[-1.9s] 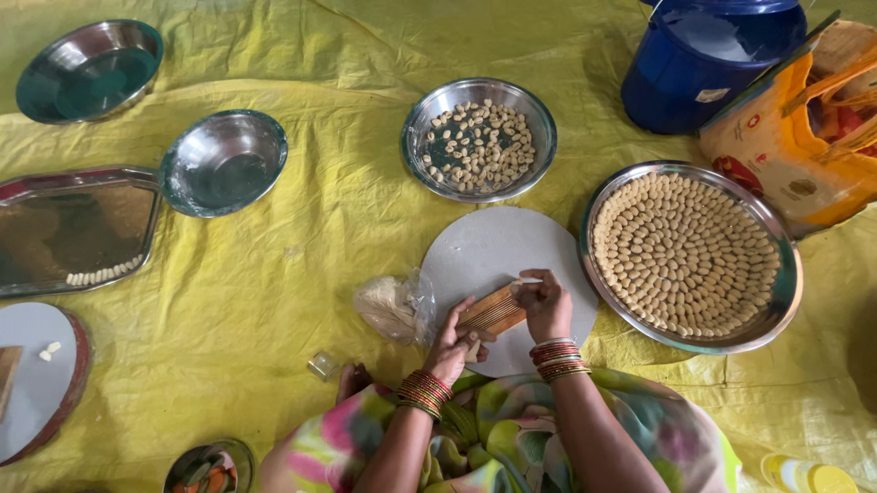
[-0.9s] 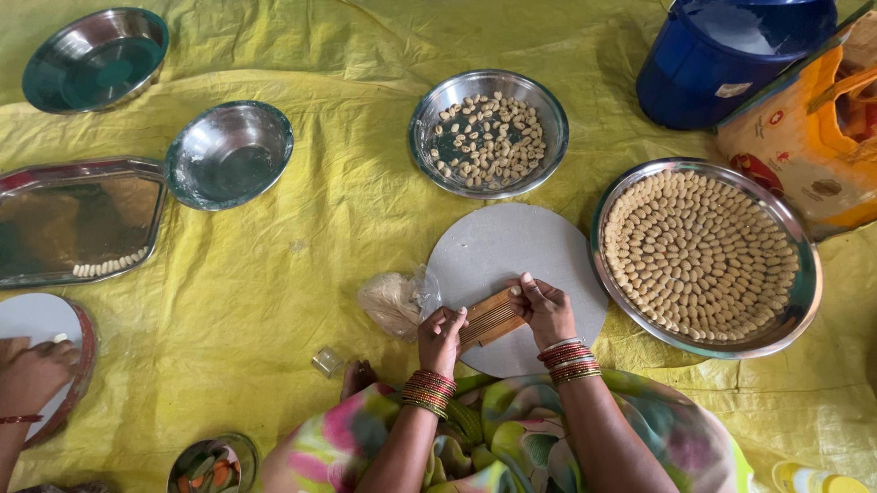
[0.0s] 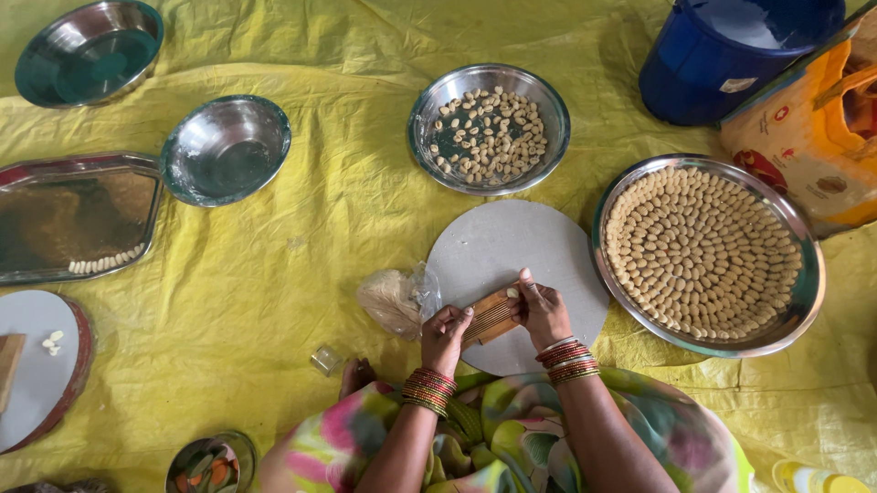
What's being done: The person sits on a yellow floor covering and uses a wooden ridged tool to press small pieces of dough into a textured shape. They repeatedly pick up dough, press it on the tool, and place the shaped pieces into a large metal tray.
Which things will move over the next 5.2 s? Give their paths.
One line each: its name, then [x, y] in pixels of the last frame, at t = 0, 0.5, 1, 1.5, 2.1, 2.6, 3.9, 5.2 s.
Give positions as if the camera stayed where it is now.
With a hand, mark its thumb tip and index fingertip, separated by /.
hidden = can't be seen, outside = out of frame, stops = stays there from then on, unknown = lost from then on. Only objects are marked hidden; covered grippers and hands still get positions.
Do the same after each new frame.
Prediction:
palm-sized lump of dough: hidden hidden hidden [471, 340] hidden hidden hidden [465, 319]
small dough piece: [513, 292] [506, 292] [496, 302] [481, 309] [473, 310] [475, 313] [585, 258] hidden
left hand: [468, 311]/[468, 324] [467, 305]/[476, 318] [481, 314]/[480, 312] [467, 306]/[482, 320] [474, 309]/[480, 325] [473, 310]/[474, 321] [457, 326]/[465, 322] [482, 316]/[473, 306]
right hand: [525, 273]/[511, 297] [507, 293]/[502, 286] [496, 305]/[494, 292] [487, 315]/[479, 304] [483, 316]/[478, 307] [483, 315]/[484, 308] [586, 261]/[588, 249] [512, 299]/[512, 291]

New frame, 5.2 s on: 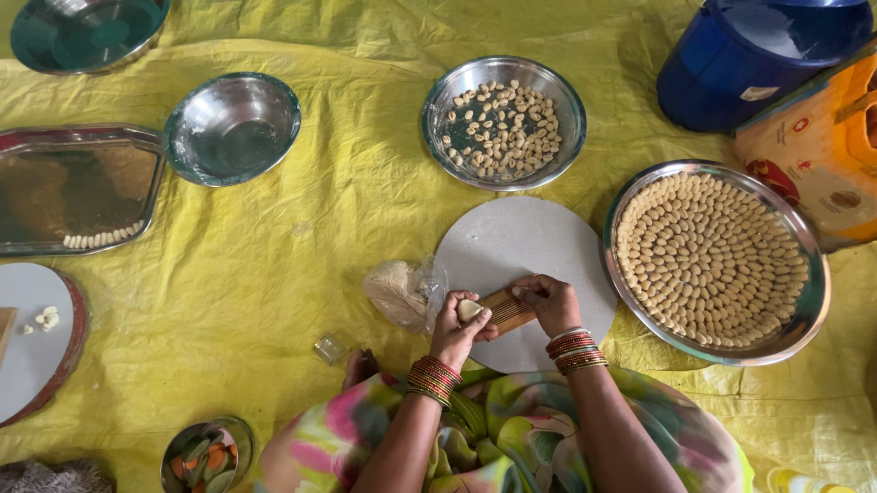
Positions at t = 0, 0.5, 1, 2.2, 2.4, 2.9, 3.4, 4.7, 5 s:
left hand: [486, 309]/[477, 298] [469, 297]/[474, 310] [469, 301]/[469, 310] [464, 293]/[472, 316] [468, 305]/[474, 291] [486, 341]/[460, 308] [479, 340]/[459, 314] [476, 344]/[461, 312] [477, 347]/[462, 314]
right hand: [516, 294]/[516, 285] [515, 292]/[517, 285] [526, 289]/[520, 282] [528, 288]/[524, 281] [518, 294]/[516, 285] [498, 314]/[498, 304] [489, 320]/[488, 309] [502, 309]/[508, 300] [508, 308]/[514, 300]

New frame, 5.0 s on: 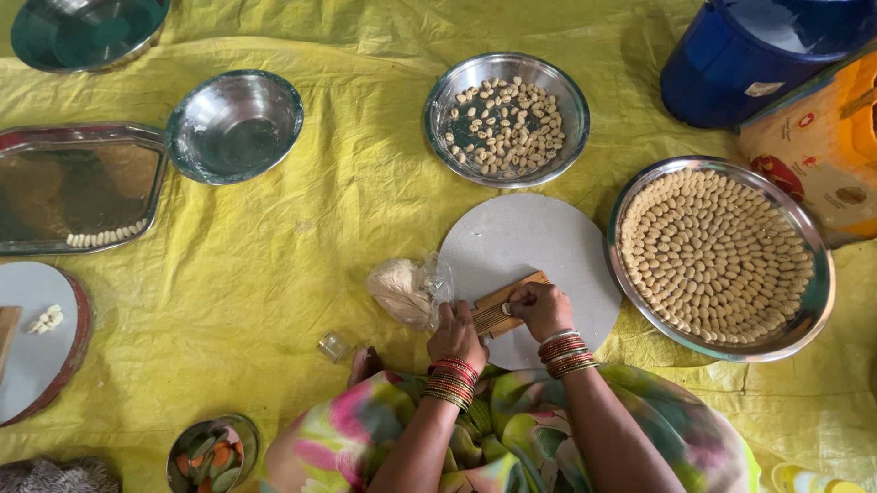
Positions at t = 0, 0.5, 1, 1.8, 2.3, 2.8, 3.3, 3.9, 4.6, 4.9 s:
palm-sized lump of dough: hidden hidden hidden hidden hidden hidden [493, 330] [480, 312] hidden hidden
small dough piece: hidden hidden hidden hidden hidden hidden hidden [552, 267] [565, 263] [569, 262]
left hand: [478, 347]/[463, 314] [478, 346]/[463, 313] [480, 347]/[465, 312] [483, 337]/[464, 306] [473, 299]/[472, 287] [490, 304]/[505, 296] [490, 297]/[507, 291] [488, 307]/[483, 280] [491, 305]/[489, 314] [484, 328]/[463, 304]
right hand: [509, 308]/[515, 300] [518, 306]/[526, 301] [513, 297]/[517, 290] [514, 319]/[510, 314] [527, 207]/[524, 189] [500, 340]/[498, 312] [507, 319]/[500, 309] [554, 269]/[555, 262] [570, 264]/[568, 258] [571, 263]/[567, 259]

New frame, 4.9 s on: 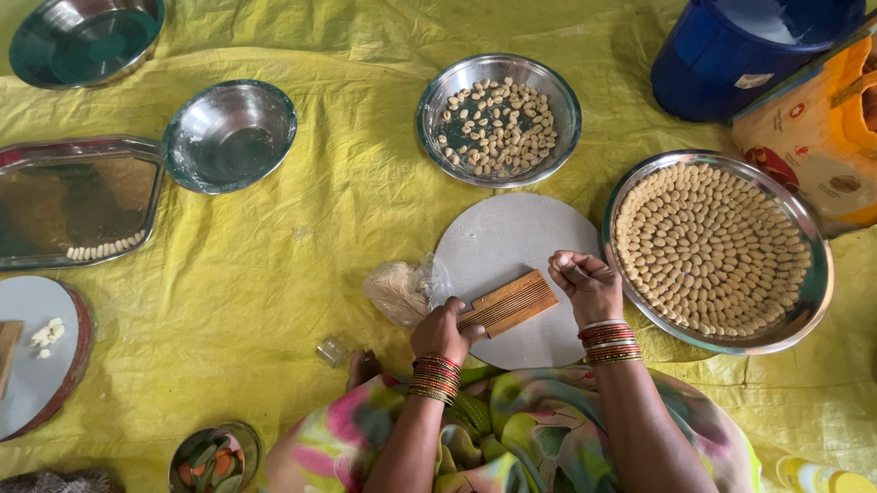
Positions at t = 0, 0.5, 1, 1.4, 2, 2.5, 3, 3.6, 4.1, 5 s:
small dough piece: [563, 259] [565, 258] [549, 272] [537, 283] [520, 298] [530, 292] [538, 288] [552, 288] [563, 287] hidden
left hand: [481, 327]/[460, 303] [476, 339]/[461, 306] [464, 328]/[465, 322] [466, 331]/[466, 325] [465, 329]/[465, 323] [466, 331]/[466, 321] [464, 323]/[464, 319] [464, 323]/[465, 319] [491, 311]/[476, 302] [481, 291]/[497, 283]
right hand: [565, 259]/[561, 256] [564, 255]/[559, 259] [517, 296]/[514, 288] [506, 305]/[514, 296] [519, 299]/[527, 290] [531, 292]/[541, 285] [546, 285]/[547, 283] [532, 285]/[552, 270] [567, 278]/[561, 274] [503, 304]/[494, 275]

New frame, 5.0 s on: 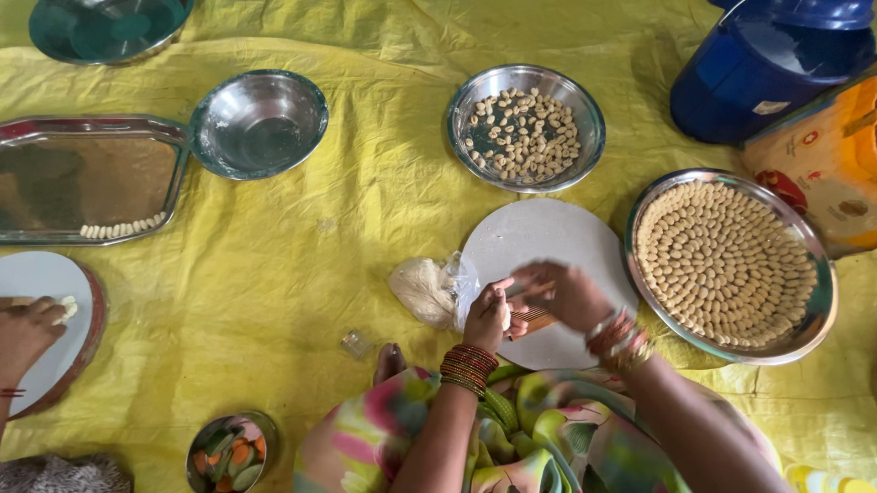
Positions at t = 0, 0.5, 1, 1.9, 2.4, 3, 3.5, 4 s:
left hand: [502, 291]/[516, 284] [510, 292]/[525, 288] [512, 292]/[528, 283] [519, 301]/[517, 273] [505, 294]/[500, 262] [506, 338]/[486, 301] [492, 334]/[484, 304] [496, 335]/[483, 305]
right hand: [525, 304]/[517, 276] [518, 330]/[514, 305] [527, 314]/[521, 301] [533, 295]/[529, 285] [562, 274]/[559, 265] [565, 268]/[560, 267] [578, 261]/[567, 264] [569, 268]/[561, 266]

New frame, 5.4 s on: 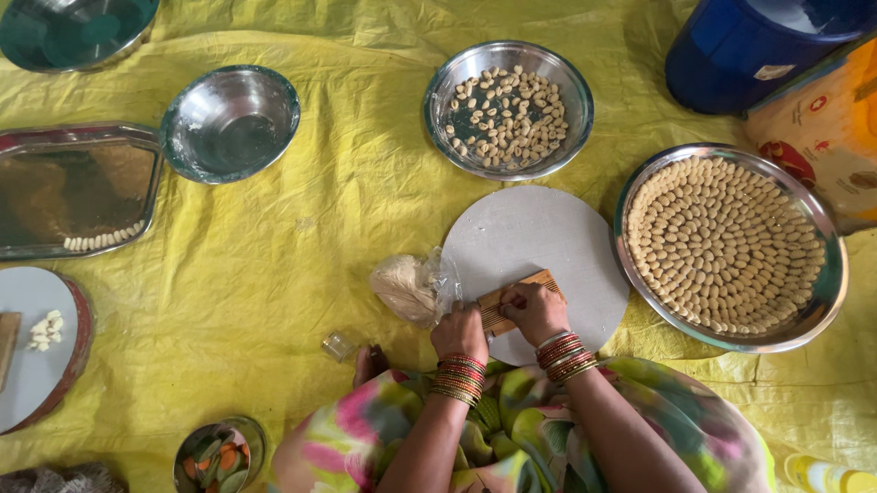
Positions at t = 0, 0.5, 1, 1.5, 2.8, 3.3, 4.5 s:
small dough piece: hidden [512, 305] [523, 301] [531, 297] hidden hidden hidden
left hand: [470, 321]/[472, 316] [472, 325]/[473, 321] [471, 327]/[473, 323] [473, 329]/[473, 319] [473, 329]/[471, 319] [472, 324]/[472, 316] [496, 296]/[497, 277]
right hand: [503, 309]/[506, 302] [511, 305]/[519, 298] [525, 299]/[531, 293] [535, 298]/[544, 290] [537, 297]/[548, 285] [532, 300]/[546, 285] [516, 315]/[511, 281]

